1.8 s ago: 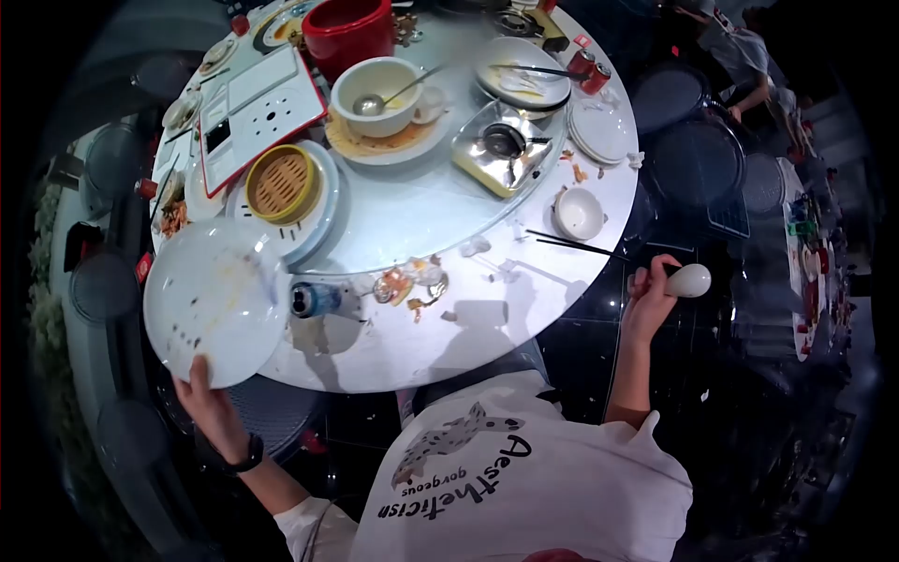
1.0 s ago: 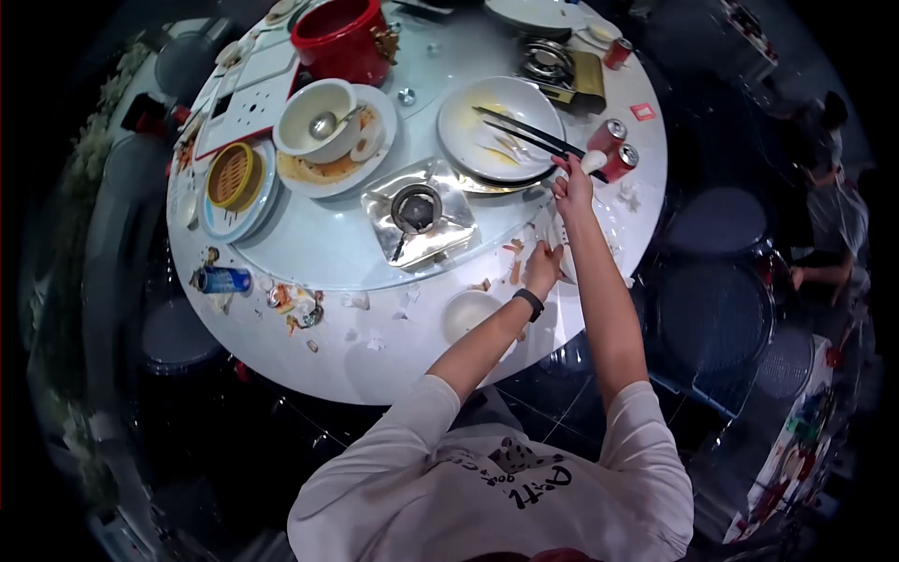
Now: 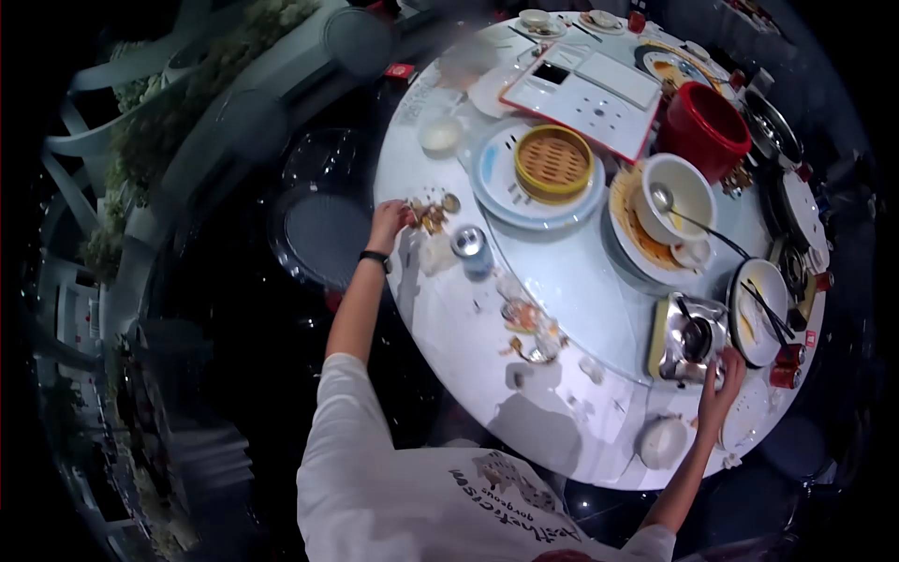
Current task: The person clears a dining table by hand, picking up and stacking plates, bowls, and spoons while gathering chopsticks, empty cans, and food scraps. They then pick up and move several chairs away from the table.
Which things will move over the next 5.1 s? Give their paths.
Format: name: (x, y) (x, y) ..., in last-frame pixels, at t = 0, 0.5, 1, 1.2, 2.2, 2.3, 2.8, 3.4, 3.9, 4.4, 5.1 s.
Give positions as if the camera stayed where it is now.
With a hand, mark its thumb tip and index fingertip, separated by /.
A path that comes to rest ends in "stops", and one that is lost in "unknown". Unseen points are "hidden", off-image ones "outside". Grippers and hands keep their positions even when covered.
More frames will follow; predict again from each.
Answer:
small white bowl: (441, 135) (434, 109) (549, 278) (634, 420) (663, 443) stops
pair of black chopsticks: (472, 52) (472, 52) (472, 52) (472, 52) (472, 52) (472, 52) (472, 52) (472, 52) (462, 72) (443, 111) (457, 53)
left hand: (399, 203)/(401, 204) (424, 121)/(425, 115) (438, 185)/(461, 174) (432, 206)/(451, 199) (200, 277)/(204, 270) (194, 274)/(198, 269) (234, 172)/(240, 170) (379, 71)/(382, 70) (413, 51)/(418, 48) (461, 51)/(470, 48) (454, 50)/(458, 53)
right hand: (716, 360)/(724, 352) (542, 222)/(557, 206) (552, 306)/(563, 293) (616, 436)/(627, 427) (342, 292)/(335, 283) (329, 273)/(323, 264) (342, 279)/(349, 278) (347, 79)/(355, 78) (436, 50)/(437, 53) (423, 95)/(426, 103) (442, 45)/(450, 42)

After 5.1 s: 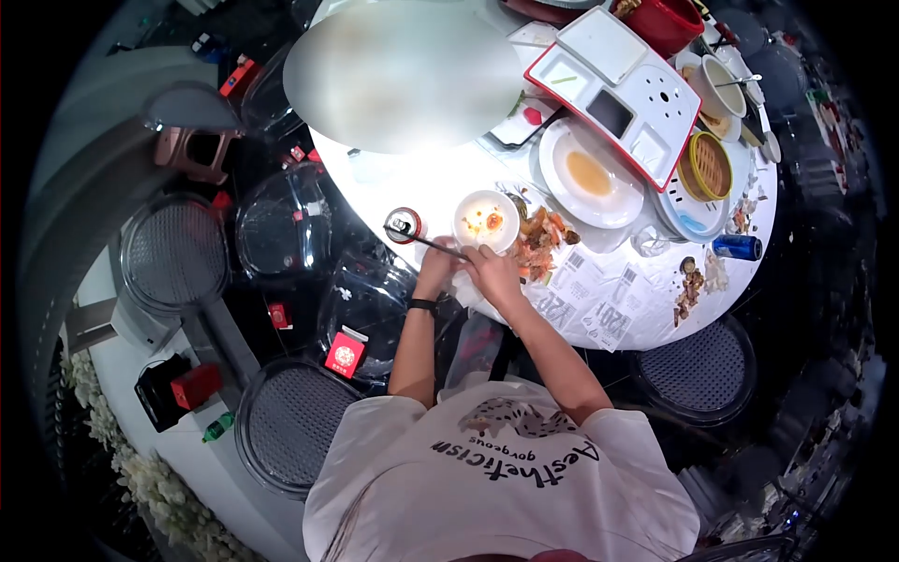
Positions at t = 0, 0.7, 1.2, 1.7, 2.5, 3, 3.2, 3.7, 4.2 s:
white bowl with orange sauce: (486, 222) (508, 209) (528, 233) (649, 342) (778, 300) (798, 226) (797, 197) (789, 159) (750, 84)
white plate with shrimp scraps: (517, 236) (531, 244) (575, 210) (702, 394) (811, 334) (835, 235) (829, 186) (811, 136) (787, 93)
pair of black chopsticks: (435, 246) (630, 301) (681, 351) (732, 462) (812, 350) (792, 148) (760, 77) (728, 45) (730, 46)
sauce-stained white spoon: (486, 232) (588, 288) (636, 329) (726, 428) (800, 337) (800, 154) (755, 76) (725, 61) (725, 61)
left hand: (457, 247)/(458, 241) (485, 215)/(480, 203) (493, 235)/(505, 202) (653, 360)/(644, 337) (780, 318)/(775, 304) (805, 235)/(797, 224) (804, 200)/(795, 194) (797, 161)/(789, 159) (759, 95)/(751, 95)
right hand: (472, 265)/(467, 250) (602, 303)/(605, 301) (654, 350)/(656, 348) (737, 449)/(736, 447) (805, 353)/(805, 347) (808, 169)/(806, 166) (767, 85)/(763, 83) (742, 58)/(737, 47) (773, 85)/(771, 85)

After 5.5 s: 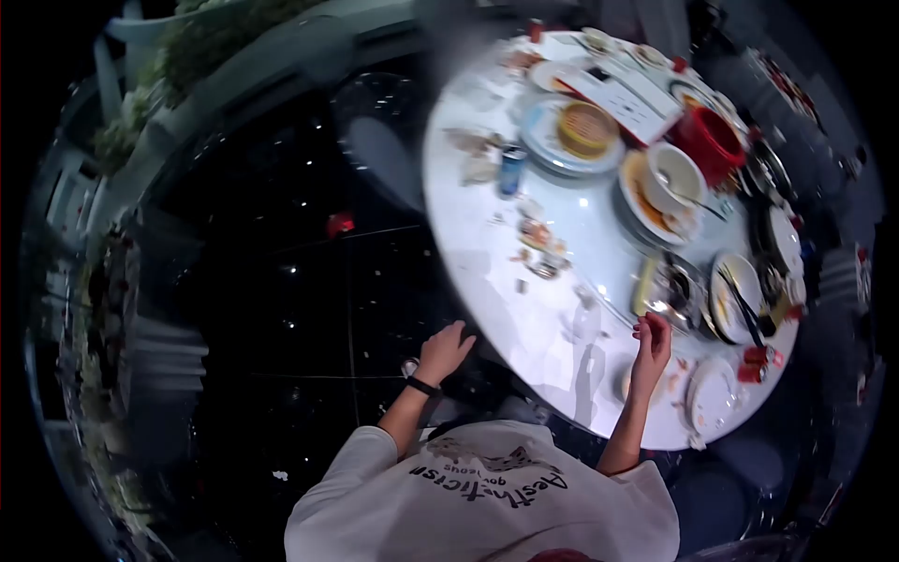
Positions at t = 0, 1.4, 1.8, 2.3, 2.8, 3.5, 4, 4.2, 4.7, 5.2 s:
red soda can: (535, 31) (535, 31) (535, 31) (543, 22) (538, 25) (553, 40) stops
white bowl with food specks: (598, 41) (598, 41) (598, 41) (598, 41) (598, 41) (583, 39) (590, 45) (579, 39) (572, 34) (573, 29)
white plate with yellow stain: (597, 45) (597, 45) (597, 45) (597, 45) (597, 45) (595, 43) (594, 49) (590, 42) (584, 37) (585, 28)
bunch of black chopsticks: hidden (630, 55) (630, 55) (630, 55) (630, 55) (630, 55) (630, 55) (630, 53) (622, 34) (607, 32)
left hand: (475, 340)/(464, 328) (332, 85)/(330, 86) (456, 16)/(462, 13) (501, 14)/(512, 8) (555, 23)/(561, 24) (579, 30)/(579, 30) (583, 34)/(587, 34) (575, 28)/(580, 33) (567, 24)/(576, 29) (569, 20)/(578, 20)
right hand: (644, 326)/(646, 318) (408, 49)/(408, 50) (482, 37)/(498, 40) (533, 14)/(550, 18) (530, 14)/(548, 19) (582, 42)/(584, 42) (619, 48)/(625, 45) (625, 52)/(629, 51) (613, 31)/(617, 33) (600, 24)/(604, 30)

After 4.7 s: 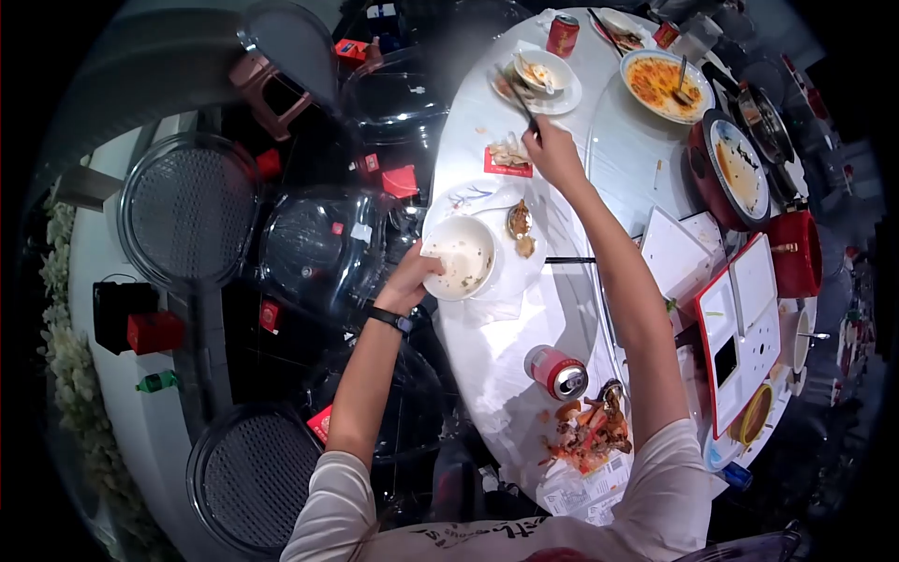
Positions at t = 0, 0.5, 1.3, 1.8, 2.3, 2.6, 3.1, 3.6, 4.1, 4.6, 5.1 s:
white bowl with food specks: (457, 257) (469, 259) (313, 302) (285, 410) (382, 463) (580, 531) outside (743, 535) (813, 409) (811, 314) (812, 315)
white plate with yellow stain: (496, 236) (489, 225) (314, 236) (270, 350) (453, 429) (643, 520) outside (741, 540) (812, 419) (814, 324) (806, 315)
white ceramic spoon: hidden hidden hidden hidden hidden hidden outside outside (744, 547) (812, 431) (833, 369)
bunch of black chopsticks: (531, 121) (537, 175) (544, 247) (527, 248) (798, 471) hidden outside outside (746, 546) (815, 424) (835, 357)
pair of black chopsticks: (572, 260) (572, 260) (542, 246) (528, 242) hidden hidden hidden hidden hidden hidden hidden
left hand: (442, 268)/(446, 238) (451, 267)/(441, 225) (318, 310)/(280, 292) (285, 415)/(247, 396) (408, 500)/(384, 452) outside/(605, 541) outside (738, 559)/(745, 547) (811, 434)/(811, 423) (815, 330)/(814, 325) (822, 321)/(818, 321)
right hand: (526, 144)/(532, 136) (511, 175)/(524, 175) (558, 262)/(557, 254) (536, 261)/(545, 249) (794, 452)/(783, 450) unknown

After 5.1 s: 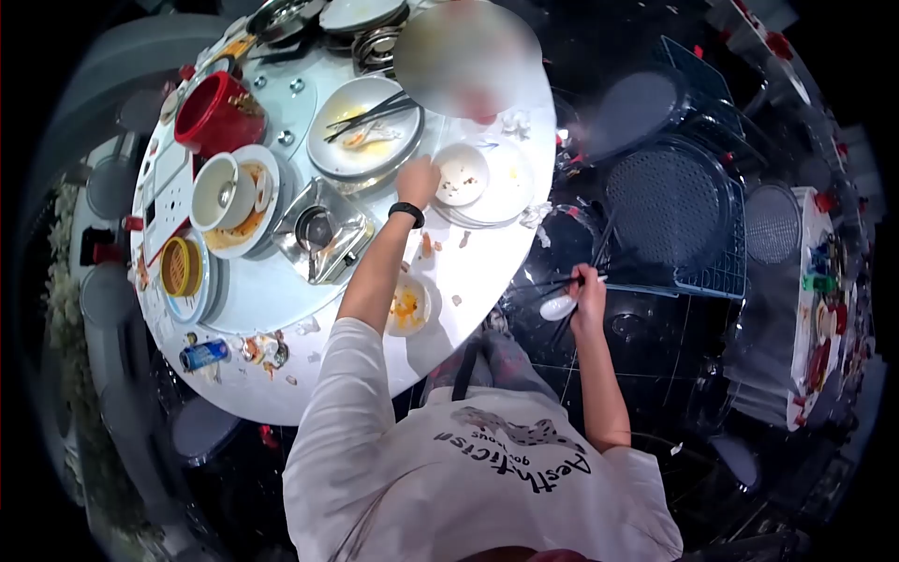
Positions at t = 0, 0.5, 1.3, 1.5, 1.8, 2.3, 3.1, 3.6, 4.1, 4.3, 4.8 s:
white bowl with food specks: (459, 174) (399, 309) (400, 304) (400, 307) (402, 308) (399, 299) (399, 299) (399, 299) (399, 299) (399, 299) hidden
white ceramic spoon: (558, 306) (418, 132) (375, 134) hidden hidden hidden hidden hidden hidden hidden hidden
bunch of black chopsticks: (587, 278) (446, 90) (383, 103) (379, 102) (379, 101) hidden hidden hidden hidden hidden hidden
clear chair with oval back: (653, 211) (653, 211) (653, 211) (653, 211) (653, 211) (653, 211) (651, 221) (649, 292) (480, 532) hidden hidden
left hand: (434, 169)/(427, 172) (377, 314)/(381, 319) (378, 309)/(383, 316) (379, 311)/(383, 321) (383, 307)/(363, 323) (378, 343)/(360, 345) (572, 383)/(568, 376) (596, 436)/(591, 433) outside outside outside
right hand: (584, 267)/(575, 278) (440, 86)/(431, 98) (377, 101)/(385, 90) (407, 85)/(418, 77) (422, 105)/(434, 85) (573, 183)/(577, 169) (730, 243)/(722, 248) (693, 344)/(691, 344) (477, 529)/(459, 517) outside/(381, 557) (275, 552)/(267, 548)

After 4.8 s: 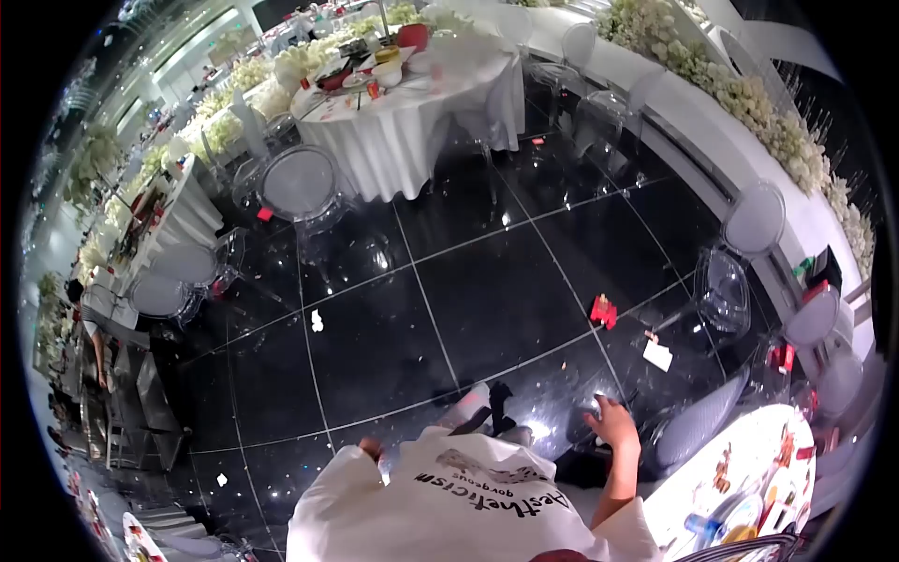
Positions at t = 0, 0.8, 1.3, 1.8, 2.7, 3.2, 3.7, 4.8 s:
left hand: (403, 401)/(400, 401) (518, 117)/(518, 120) (548, 58)/(548, 59) (506, 42)/(503, 41) (516, 34)/(508, 30) (598, 77)/(599, 79) (665, 112)/(667, 116) (779, 215)/(777, 216)
right hand: (587, 418)/(597, 398) (611, 144)/(612, 143) (591, 78)/(590, 79) (551, 45)/(549, 46) (506, 40)/(502, 39) (510, 29)/(506, 31) (634, 89)/(637, 91) (824, 213)/(825, 219)

